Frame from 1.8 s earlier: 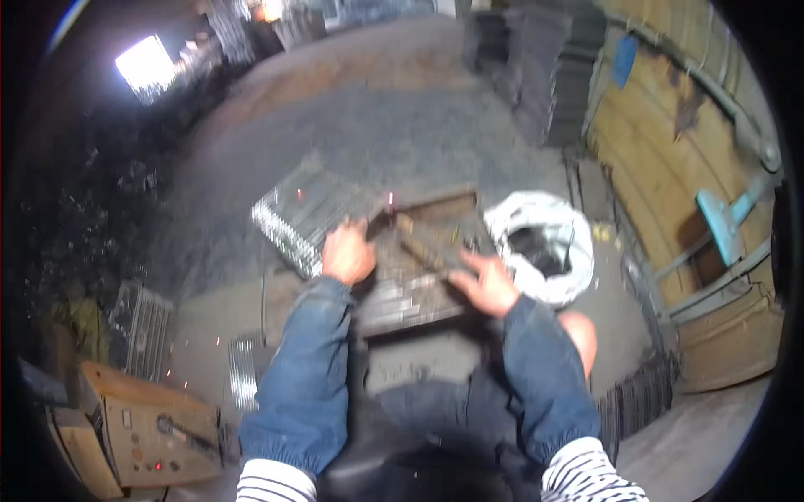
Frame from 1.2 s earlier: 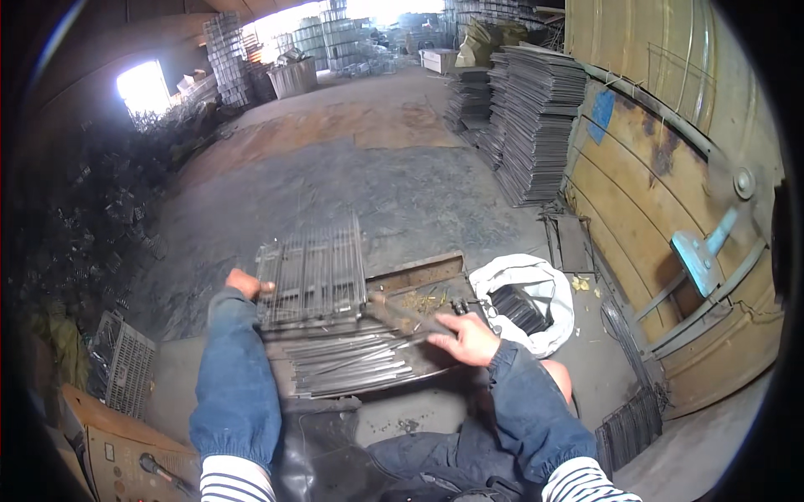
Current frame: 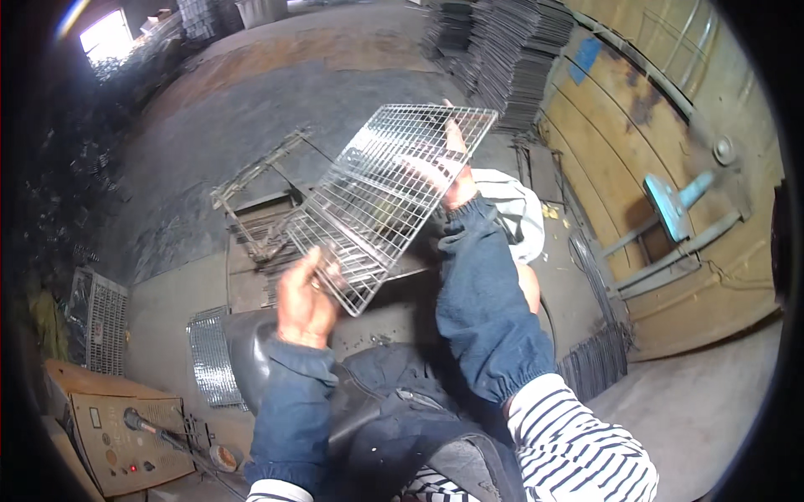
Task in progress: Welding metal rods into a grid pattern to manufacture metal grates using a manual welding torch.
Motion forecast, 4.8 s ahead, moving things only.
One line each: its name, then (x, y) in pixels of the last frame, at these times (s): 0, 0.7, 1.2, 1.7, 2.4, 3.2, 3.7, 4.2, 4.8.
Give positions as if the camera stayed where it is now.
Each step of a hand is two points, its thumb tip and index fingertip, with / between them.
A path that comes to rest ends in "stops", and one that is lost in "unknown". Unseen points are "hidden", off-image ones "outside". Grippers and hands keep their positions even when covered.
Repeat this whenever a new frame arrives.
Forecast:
wire mesh grate: (387, 201) (304, 158) (295, 114) (480, 148) hidden hidden hidden hidden hidden
rotating metal frame jig: (266, 195) (266, 195) (266, 195) (90, 349) (309, 90) (348, 132) (371, 144) (349, 168) (337, 196)
metal rod: hidden hidden hidden hidden hidden (395, 199) (474, 128) (439, 151) (412, 183)
left hand: (313, 246)/(329, 243) (268, 243)/(287, 224) (179, 282)/(195, 265) (96, 404)/(97, 391) (271, 116)/(235, 110) (282, 149)/(276, 152) (308, 159)/(302, 162) (292, 199)/(280, 202) (279, 215)/(270, 221)
right hand: (410, 162)/(426, 116) (284, 196)/(284, 161) (324, 136)/(331, 66) (509, 144)/(512, 119) (421, 187)/(402, 170) (457, 230)/(431, 194) (498, 165)/(492, 142) (441, 176)/(440, 169) (406, 204)/(405, 196)

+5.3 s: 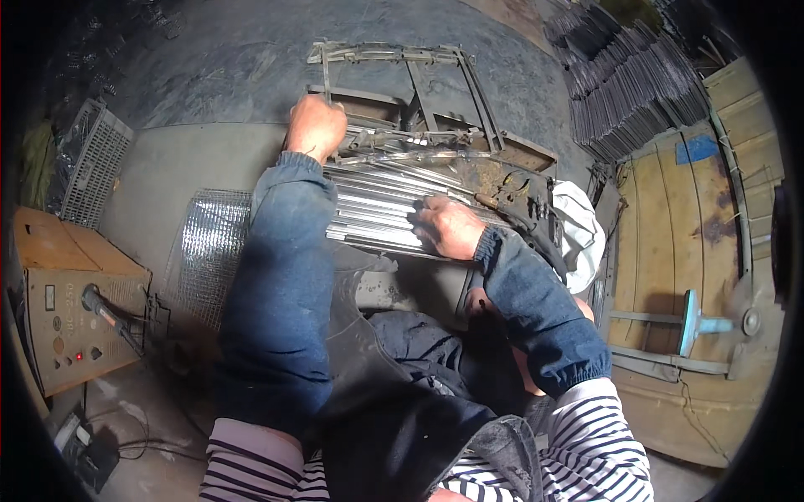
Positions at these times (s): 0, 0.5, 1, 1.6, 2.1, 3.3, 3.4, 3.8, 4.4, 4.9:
rotating metal frame jig: (402, 100) (333, 236) (343, 198) (315, 257) (315, 255) (315, 256) (307, 261) (314, 257) (307, 257) (304, 258)
metal rod: hidden hidden hidden (347, 309) (337, 316) (351, 246) (340, 250) stops
left hand: (337, 107)/(326, 115) (277, 241)/(266, 247) (296, 214)/(284, 218) (271, 271)/(262, 273) (273, 269)/(265, 274) (272, 270)/(265, 273) stops
right hand: (419, 234)/(416, 219) (363, 348)/(354, 335) (381, 322)/(373, 309) (386, 336)/(368, 319) (374, 333)/(369, 318) (352, 237)/(351, 224) (347, 272)/(348, 264) (370, 362)/(358, 350) (366, 299)/(347, 277) (317, 254)/(315, 242)

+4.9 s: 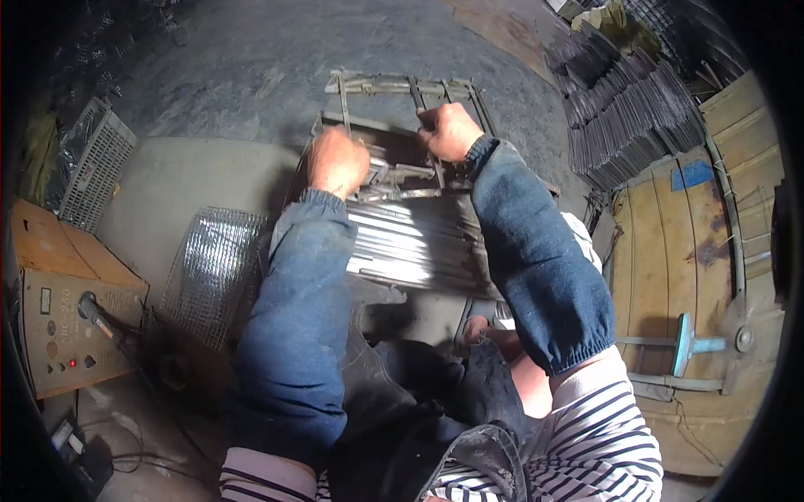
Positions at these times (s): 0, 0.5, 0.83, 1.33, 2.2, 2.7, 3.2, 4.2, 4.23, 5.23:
welding torch: (513, 258) (513, 258) (513, 258) (513, 258) (513, 258) (513, 258) (513, 258) hidden hidden (547, 260)
wire mesh grate: (216, 271) (216, 271) (216, 271) (216, 271) (216, 271) (216, 271) (169, 297) (418, 126) (419, 126) (437, 138)
rotating metal frame jig: (408, 132) (421, 136) (418, 137) (419, 133) (416, 125) (424, 137) (424, 137) (424, 137) (424, 137) (422, 147)
left hand: (359, 143)/(349, 144) (362, 136)/(353, 139) (360, 138)/(352, 139) (363, 137)/(353, 138) (366, 137)/(352, 143) (179, 284)/(167, 296) (168, 327)/(167, 331) (361, 146)/(341, 153) (360, 148)/(340, 156) (454, 191)/(469, 169)
right hand: (421, 133)/(420, 119) (424, 255)/(425, 243) (429, 273)/(425, 254) (442, 272)/(441, 255) (385, 135)/(383, 117) (467, 213)/(463, 183) (540, 254)/(544, 231) (479, 195)/(497, 138) (480, 195)/(496, 138) (554, 299)/(554, 282)

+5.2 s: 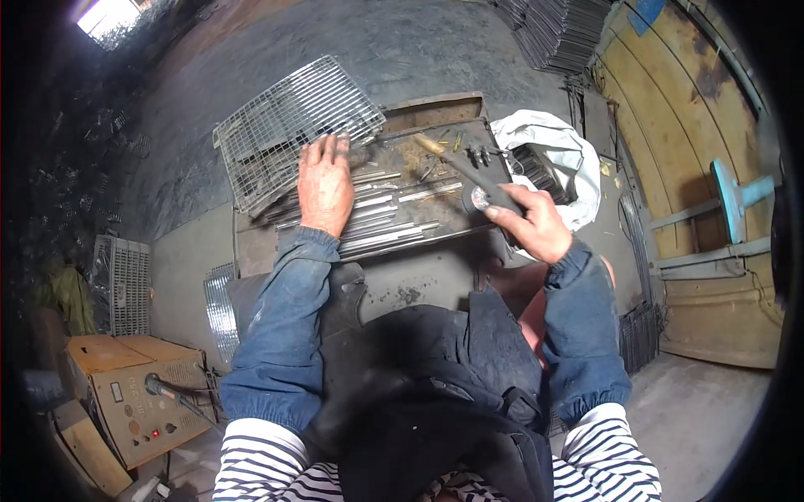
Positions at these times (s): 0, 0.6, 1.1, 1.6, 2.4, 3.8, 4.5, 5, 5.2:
welding torch: (475, 173) (437, 157) (437, 158) (419, 175) (406, 177) (389, 193) (382, 186) (363, 208) (357, 207)
right hand: (494, 212)/(494, 192) (450, 182)/(457, 162) (448, 179)/(451, 167) (436, 207)/(440, 180) (419, 205)/(423, 184) (398, 216)/(399, 194) (401, 216)/(402, 193) (385, 240)/(383, 208) (379, 237)/(379, 208)

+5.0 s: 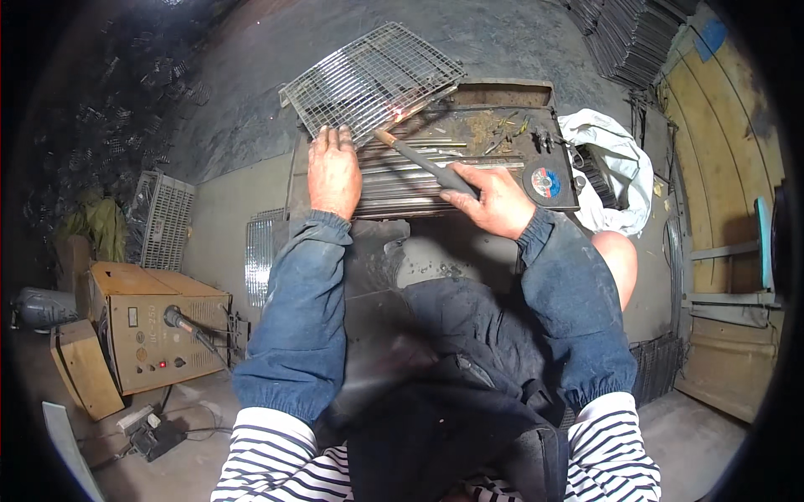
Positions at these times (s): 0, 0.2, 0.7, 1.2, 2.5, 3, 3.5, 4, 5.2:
welding torch: (430, 166) (422, 166) (421, 170) (423, 167) (526, 140) (540, 129) (510, 139) (493, 140) (477, 135)
wire mesh grate: (371, 83) (372, 83) (370, 82) (372, 82) (394, 81) (400, 78) (396, 73) stops
rotating metal frame jig: (373, 94) (375, 94) (373, 93) (375, 94) (395, 93) (401, 89) (396, 86) stops
left hand: (341, 156)/(339, 126) (343, 154)/(340, 126) (346, 157)/(345, 137) (347, 149)/(342, 127) (425, 131)/(429, 105) (434, 150)/(428, 105) (427, 130)/(424, 93) (427, 119)/(430, 81) (390, 118)/(387, 89)
right hand: (447, 199)/(449, 169) (440, 197)/(444, 170) (437, 198)/(436, 177) (440, 196)/(443, 172) (533, 173)/(542, 156) (547, 159)/(552, 142) (522, 173)/(531, 153) (502, 171)/(511, 152) (490, 169)/(500, 148)

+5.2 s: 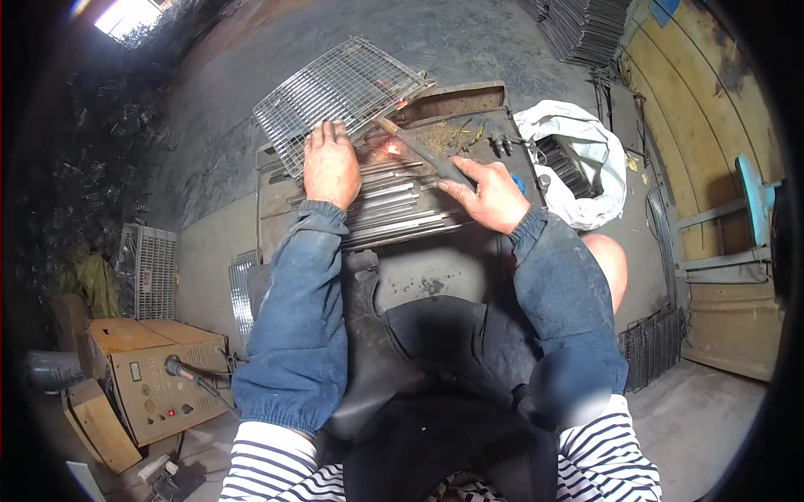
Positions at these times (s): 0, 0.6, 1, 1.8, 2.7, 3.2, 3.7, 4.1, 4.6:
welding torch: (428, 154) (420, 161) (421, 158) (401, 168) (403, 172) (403, 168) (404, 171) (446, 141) (456, 143)
rotating metal frame jig: (342, 112) (338, 111) (343, 111) (339, 110) (341, 110) (339, 110) (341, 108) (328, 115) (327, 118)
left hand: (342, 151)/(335, 121) (349, 160)/(340, 132) (351, 158)/(340, 124) (322, 167)/(315, 139) (327, 173)/(321, 144) (324, 167)/(316, 139) (331, 172)/(321, 145) (383, 167)/(367, 123) (366, 151)/(363, 119)
right hand: (446, 188)/(454, 163) (429, 184)/(435, 171) (433, 182)/(438, 167) (420, 197)/(425, 176) (418, 196)/(418, 180) (422, 194)/(428, 174) (420, 196)/(422, 178) (466, 179)/(472, 156) (469, 173)/(481, 155)

